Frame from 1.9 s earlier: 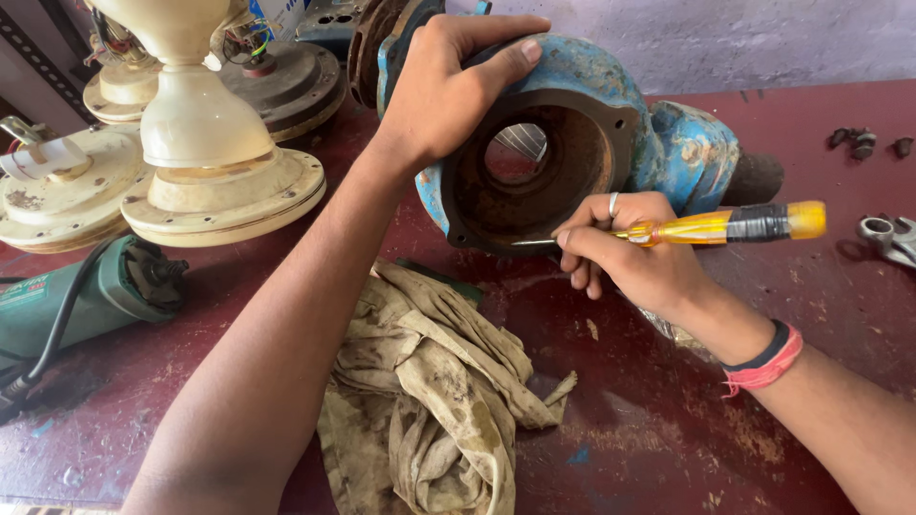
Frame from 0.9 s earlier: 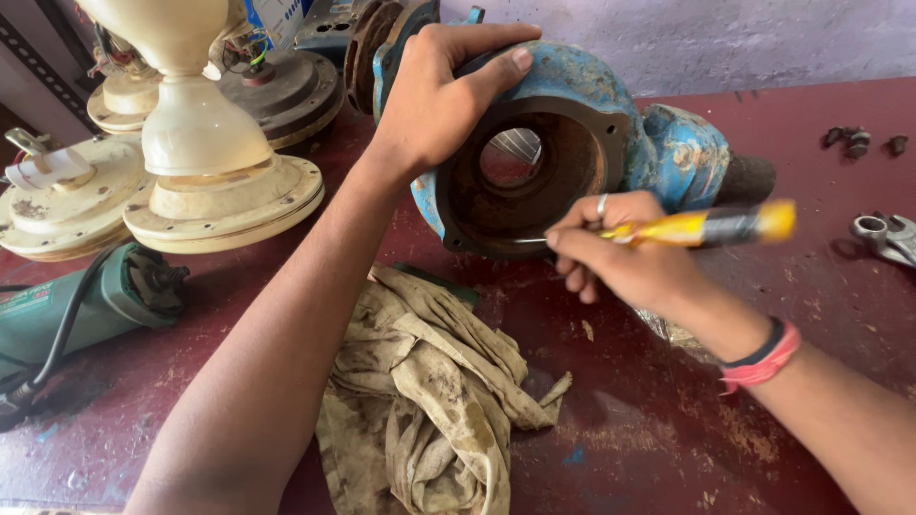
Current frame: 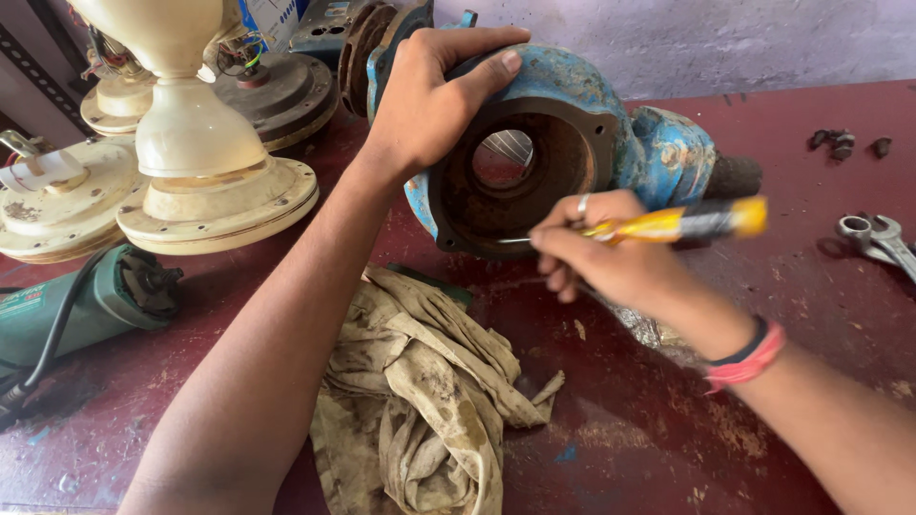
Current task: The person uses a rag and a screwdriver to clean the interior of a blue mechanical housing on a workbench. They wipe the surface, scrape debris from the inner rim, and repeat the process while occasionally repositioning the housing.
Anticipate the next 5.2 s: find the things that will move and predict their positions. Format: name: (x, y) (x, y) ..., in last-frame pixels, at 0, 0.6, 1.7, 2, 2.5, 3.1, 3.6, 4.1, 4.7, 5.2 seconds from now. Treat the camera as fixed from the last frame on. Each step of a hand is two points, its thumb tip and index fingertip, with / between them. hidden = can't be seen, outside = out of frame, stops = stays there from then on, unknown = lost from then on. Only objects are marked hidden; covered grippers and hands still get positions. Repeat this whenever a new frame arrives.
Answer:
yellow-handled screwdriver: (647, 227) (630, 233) (637, 233) (637, 242) (609, 238) (618, 259) (641, 274) (622, 265) (657, 236) (665, 248)
right hand: (535, 239)/(536, 251) (537, 234)/(535, 245) (541, 230)/(536, 245) (537, 232)/(533, 247) (519, 233)/(516, 248) (529, 241)/(523, 254) (534, 253)/(541, 264) (543, 255)/(550, 256) (554, 242)/(560, 253) (552, 251)/(560, 258)

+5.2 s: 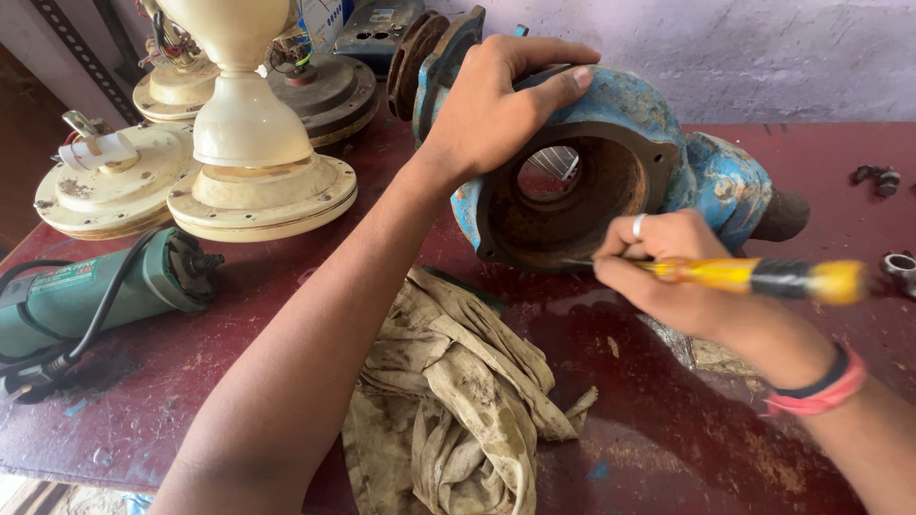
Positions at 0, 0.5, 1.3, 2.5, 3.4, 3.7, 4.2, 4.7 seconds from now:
yellow-handled screwdriver: (713, 273) (687, 278) (736, 246) (714, 248) (580, 301) (555, 323) (658, 325) (667, 335)
right hand: (594, 266)/(601, 274) (590, 263)/(590, 269) (596, 263)/(601, 274) (592, 250)/(580, 262) (588, 313)/(575, 298) (579, 348)/(578, 327) (688, 330)/(682, 318) (483, 395)/(494, 340)

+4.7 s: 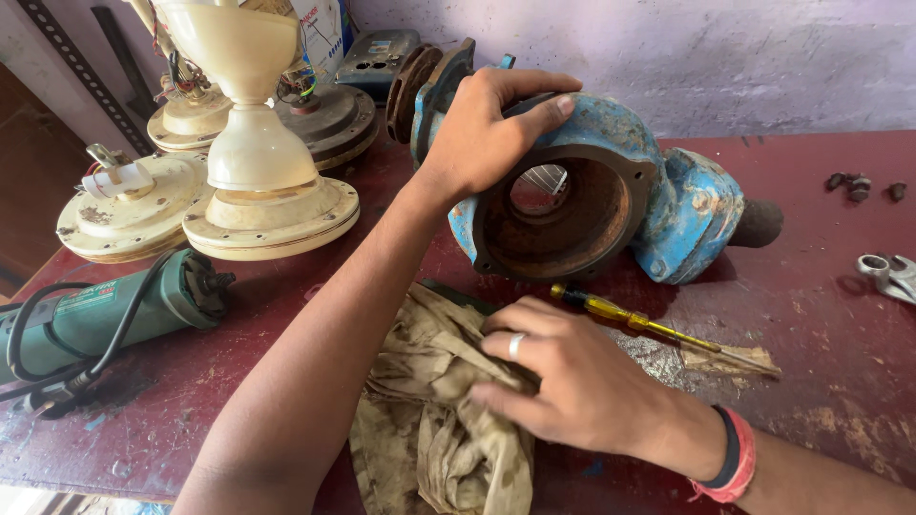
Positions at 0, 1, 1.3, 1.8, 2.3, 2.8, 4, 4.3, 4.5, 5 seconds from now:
dirty beige rag: (444, 403) (535, 354) (509, 293) (524, 349) (542, 344) (656, 296) (818, 310) stops
blue pump housing: (593, 190) (590, 190) (586, 191) (591, 195) (592, 194) (574, 181) (593, 193) stops
green sandpaper piece: (462, 298) (462, 298) (462, 298) (462, 298) (462, 298) (462, 298) (462, 298) (448, 291) (443, 299) (431, 301)
left hand: (565, 104)/(569, 84) (571, 107)/(576, 85) (567, 106)/(573, 85) (566, 113)/(571, 89) (569, 112)/(574, 88) (571, 110)/(575, 87) (562, 129)/(566, 88) stops
right hand: (484, 395)/(494, 344) (515, 282)/(521, 240) (531, 206)/(515, 197) (519, 257)/(508, 246) (518, 260)/(529, 263) (684, 186)/(652, 182) (454, 337)/(479, 309) (452, 319)/(479, 323) (461, 309)/(460, 292) (449, 314)/(463, 315)

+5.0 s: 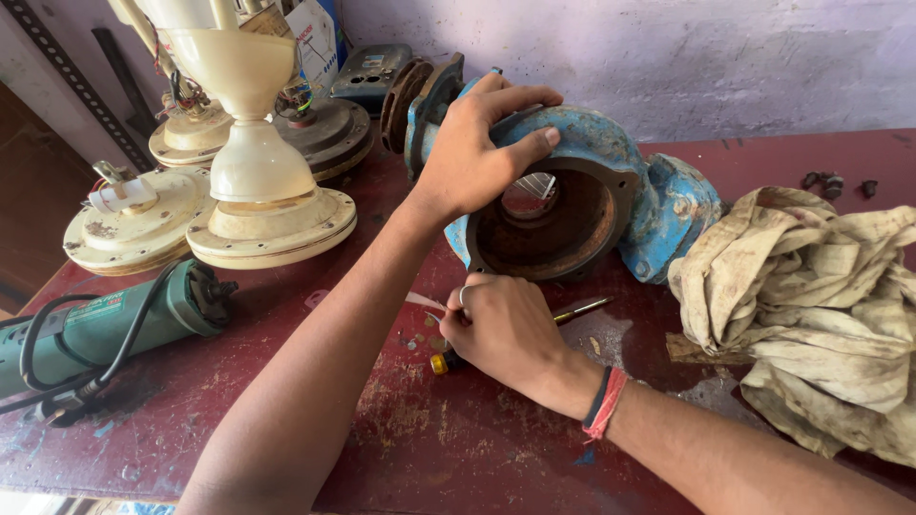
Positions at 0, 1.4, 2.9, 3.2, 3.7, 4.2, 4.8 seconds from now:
green sandpaper piece: (429, 303) (537, 268) (539, 301) (561, 299) (499, 295) (521, 304) (502, 302)
right hand: (446, 316)/(460, 318) (555, 273)/(550, 260) (542, 321)/(521, 241) (589, 299)/(544, 246) (515, 276)/(515, 264) (521, 283)/(523, 279) (513, 279)/(517, 262)

